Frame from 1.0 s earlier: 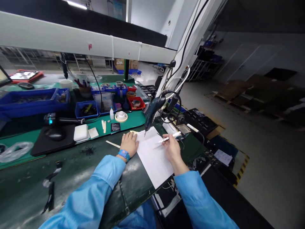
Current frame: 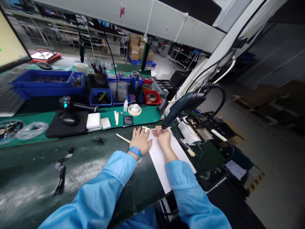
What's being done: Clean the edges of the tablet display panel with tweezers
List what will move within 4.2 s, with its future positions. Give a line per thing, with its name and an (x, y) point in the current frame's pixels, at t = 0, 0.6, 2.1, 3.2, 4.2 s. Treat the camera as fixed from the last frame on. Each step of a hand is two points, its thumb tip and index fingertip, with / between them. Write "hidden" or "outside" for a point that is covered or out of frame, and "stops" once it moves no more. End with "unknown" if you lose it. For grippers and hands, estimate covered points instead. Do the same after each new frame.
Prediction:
metal tweezers: (155, 130) (175, 136) (72, 156) outside (123, 167)
left hand: (151, 139)/(149, 131) (151, 150)/(151, 141) (52, 178)/(58, 166) (33, 202)/(38, 189) (95, 184)/(99, 177)
right hand: (155, 125)/(156, 128) (167, 131)/(168, 135) (67, 153)/(75, 155) (10, 191)/outside unknown

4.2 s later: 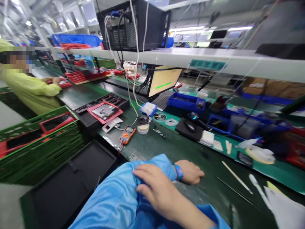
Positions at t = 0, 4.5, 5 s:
left hand: (199, 180)/(198, 178) (202, 174)/(199, 175) (143, 148)/(143, 142)

